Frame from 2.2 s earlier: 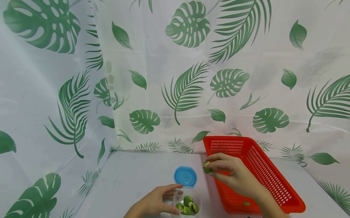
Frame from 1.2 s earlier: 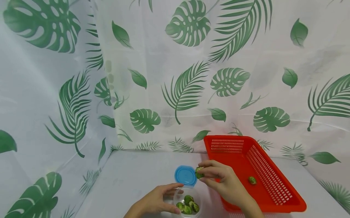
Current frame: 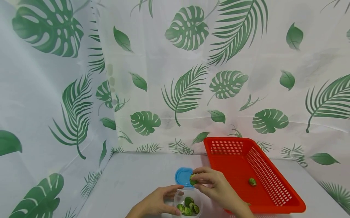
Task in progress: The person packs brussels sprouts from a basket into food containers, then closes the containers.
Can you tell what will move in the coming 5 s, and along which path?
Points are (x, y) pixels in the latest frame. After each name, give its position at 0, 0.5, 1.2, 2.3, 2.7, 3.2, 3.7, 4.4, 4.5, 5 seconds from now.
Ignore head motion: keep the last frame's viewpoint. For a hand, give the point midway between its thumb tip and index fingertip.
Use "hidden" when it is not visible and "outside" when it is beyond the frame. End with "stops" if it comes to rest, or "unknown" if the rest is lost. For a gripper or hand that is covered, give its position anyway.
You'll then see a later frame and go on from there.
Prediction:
green brussels sprout: (194, 180) (189, 189) (186, 198) stops
right hand: (198, 182) (192, 191) (189, 198) (187, 201) (186, 201) (186, 202) (186, 202) (187, 201) (187, 201) (188, 198)

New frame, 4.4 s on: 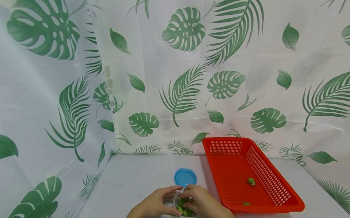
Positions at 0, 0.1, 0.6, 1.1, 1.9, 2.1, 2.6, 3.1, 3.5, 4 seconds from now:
right hand: (186, 202) (186, 202) (187, 199) (194, 190) (209, 173) (213, 168) (218, 160) (228, 154) (233, 156) (236, 158)

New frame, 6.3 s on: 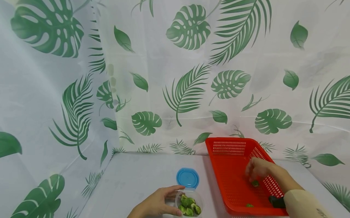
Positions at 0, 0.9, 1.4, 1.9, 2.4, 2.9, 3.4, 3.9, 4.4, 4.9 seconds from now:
green brussels sprout: (255, 183) (254, 182) (253, 182) (249, 177) (247, 174) (244, 168) (239, 161) (232, 158) (226, 156) (220, 159)
right hand: (253, 176) (256, 181) (256, 180) (252, 178) (250, 174) (246, 168) (241, 162) (235, 159) (228, 158) (222, 161)

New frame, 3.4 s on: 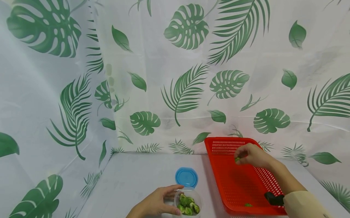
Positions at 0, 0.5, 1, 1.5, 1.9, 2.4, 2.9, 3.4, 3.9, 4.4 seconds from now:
green brussels sprout: (237, 160) (230, 157) (224, 155) (218, 158) (214, 162) (209, 171) (201, 181) (195, 187) (192, 192) (190, 198)
right hand: (240, 161) (233, 158) (226, 157) (220, 160) (217, 165) (211, 174) (203, 184) (197, 188) (194, 193) (192, 197)

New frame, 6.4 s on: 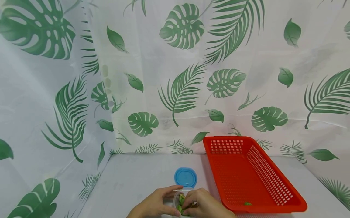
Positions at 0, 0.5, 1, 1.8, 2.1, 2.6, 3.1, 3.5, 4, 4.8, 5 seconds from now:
blue plastic lid: (185, 177) (185, 177) (185, 177) (185, 177) (185, 177) (185, 177) (185, 177) (185, 177) (185, 176) (185, 170) (185, 169)
left hand: (188, 197) (188, 197) (187, 196) (187, 192) (182, 182) (181, 176) (182, 175) (185, 176) (184, 176) (184, 168) (183, 168)
right hand: (187, 211) (187, 210) (187, 206) (191, 178) (192, 176) (194, 174) (195, 175) (195, 178) (195, 178) (199, 169) (200, 168)

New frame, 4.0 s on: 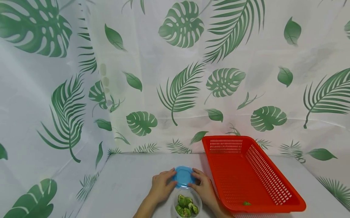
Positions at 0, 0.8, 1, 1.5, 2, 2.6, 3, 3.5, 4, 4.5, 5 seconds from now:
blue plastic lid: (184, 176) (184, 170) (184, 169) (181, 167) (180, 167) (182, 176) (183, 183) (186, 192) (186, 196) (187, 201) (188, 203)
left hand: (183, 176) (183, 168) (182, 167) (180, 165) (177, 166) (177, 173) (177, 180) (179, 189) (180, 192) (181, 195) (183, 196)
right hand: (195, 178) (198, 169) (199, 168) (196, 169) (194, 167) (194, 176) (195, 182) (199, 189) (198, 193) (198, 200) (197, 200)

